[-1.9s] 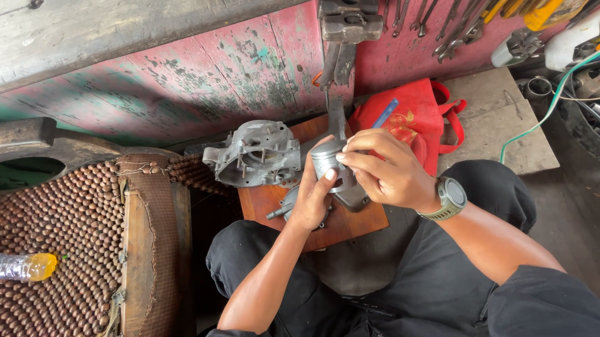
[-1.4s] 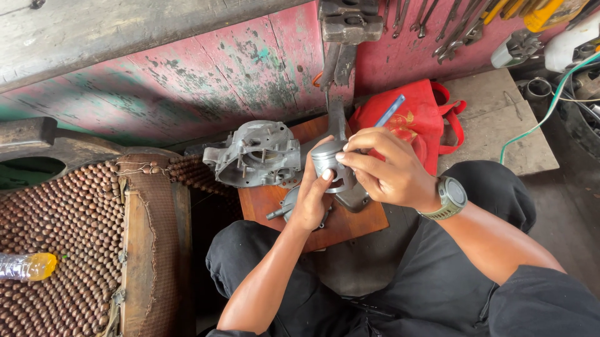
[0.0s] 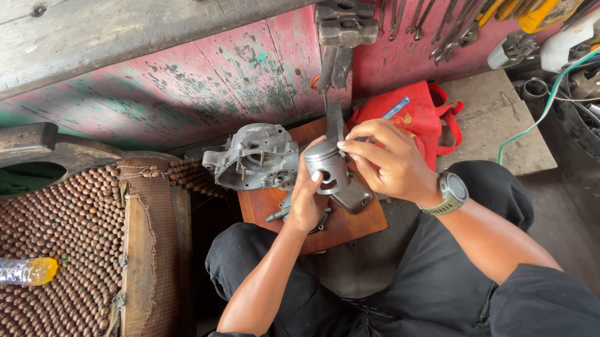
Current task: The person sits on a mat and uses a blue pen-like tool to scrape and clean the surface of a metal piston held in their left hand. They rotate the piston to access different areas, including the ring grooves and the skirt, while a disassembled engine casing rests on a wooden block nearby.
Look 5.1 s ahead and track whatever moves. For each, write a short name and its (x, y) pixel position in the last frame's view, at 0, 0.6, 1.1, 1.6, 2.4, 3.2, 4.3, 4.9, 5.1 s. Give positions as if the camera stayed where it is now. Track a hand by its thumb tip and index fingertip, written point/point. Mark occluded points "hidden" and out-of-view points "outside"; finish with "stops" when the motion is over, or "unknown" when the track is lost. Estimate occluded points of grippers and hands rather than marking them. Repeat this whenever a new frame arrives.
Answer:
right hand: (354, 147)/(342, 147) (355, 148)/(344, 148) (354, 152)/(342, 154) (354, 155)/(340, 157) (358, 147)/(344, 148) (357, 149)/(344, 149) (351, 159)/(339, 161) (356, 153)/(343, 154) (351, 162)/(339, 165)

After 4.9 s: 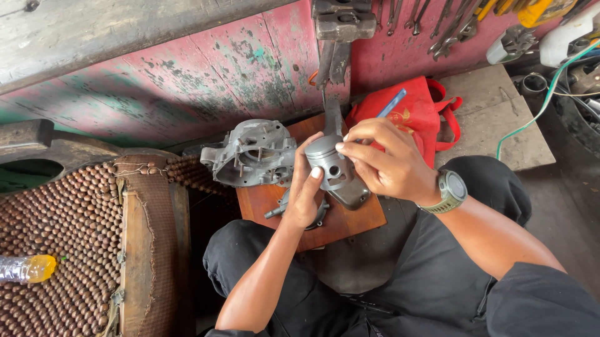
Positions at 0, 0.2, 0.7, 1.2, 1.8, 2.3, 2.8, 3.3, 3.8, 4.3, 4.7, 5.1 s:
right hand: (353, 148)/(340, 150) (349, 158)/(337, 161) (356, 148)/(342, 149) (357, 143)/(343, 143) (346, 160)/(334, 163) (355, 144)/(341, 145) (352, 147)/(339, 148) (346, 156)/(334, 157) (353, 142)/(342, 142) (345, 161)/(332, 163) (351, 150)/(338, 151) (346, 163)/(333, 164)

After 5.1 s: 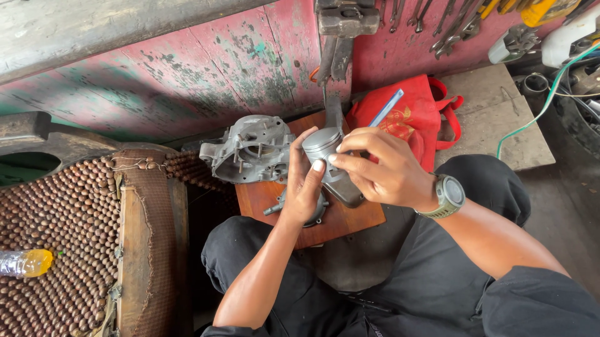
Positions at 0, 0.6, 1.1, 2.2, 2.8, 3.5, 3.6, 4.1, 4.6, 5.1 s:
left hand: (312, 162)/(308, 130) (312, 162)/(308, 129) (311, 163)/(311, 130) (300, 168)/(306, 131) (314, 164)/(312, 130) (308, 163)/(308, 129) (309, 162)/(308, 128) (304, 166)/(308, 130) (313, 163)/(311, 130) (304, 166)/(308, 131)
right hand: (346, 159)/(333, 161) (345, 163)/(330, 165) (347, 162)/(334, 162) (354, 142)/(340, 141) (345, 162)/(331, 166) (347, 158)/(331, 161) (346, 161)/(329, 165) (354, 146)/(340, 145) (344, 165)/(328, 168) (353, 143)/(339, 143)

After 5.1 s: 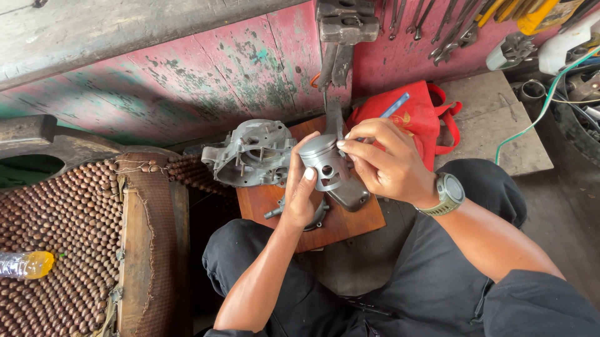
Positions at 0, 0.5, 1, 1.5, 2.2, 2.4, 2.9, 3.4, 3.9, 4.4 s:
thin blue scraping tool: (390, 110) (386, 116) (396, 108) (383, 117) (391, 110) (386, 114) (380, 120) (387, 111) (374, 122) (386, 111)
right hand: (354, 147)/(340, 146) (349, 161)/(332, 164) (356, 147)/(343, 148) (346, 162)/(332, 166) (353, 144)/(340, 145) (348, 158)/(335, 159) (344, 168)/(327, 171) (350, 147)/(337, 146) (339, 168)/(323, 171) (350, 149)/(337, 146)

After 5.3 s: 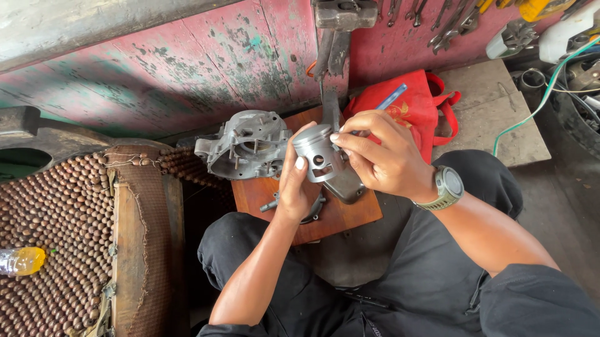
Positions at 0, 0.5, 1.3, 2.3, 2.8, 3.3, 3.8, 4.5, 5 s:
thin blue scraping tool: (388, 101) (378, 108) (380, 106) (381, 108) (385, 104) (385, 103) (381, 105) (377, 106) (375, 108)
right hand: (349, 141)/(335, 140) (340, 157)/(323, 161) (342, 156)/(326, 157) (342, 156)/(323, 160) (345, 152)/(329, 155) (347, 149)/(332, 150) (342, 155)/(327, 157) stops

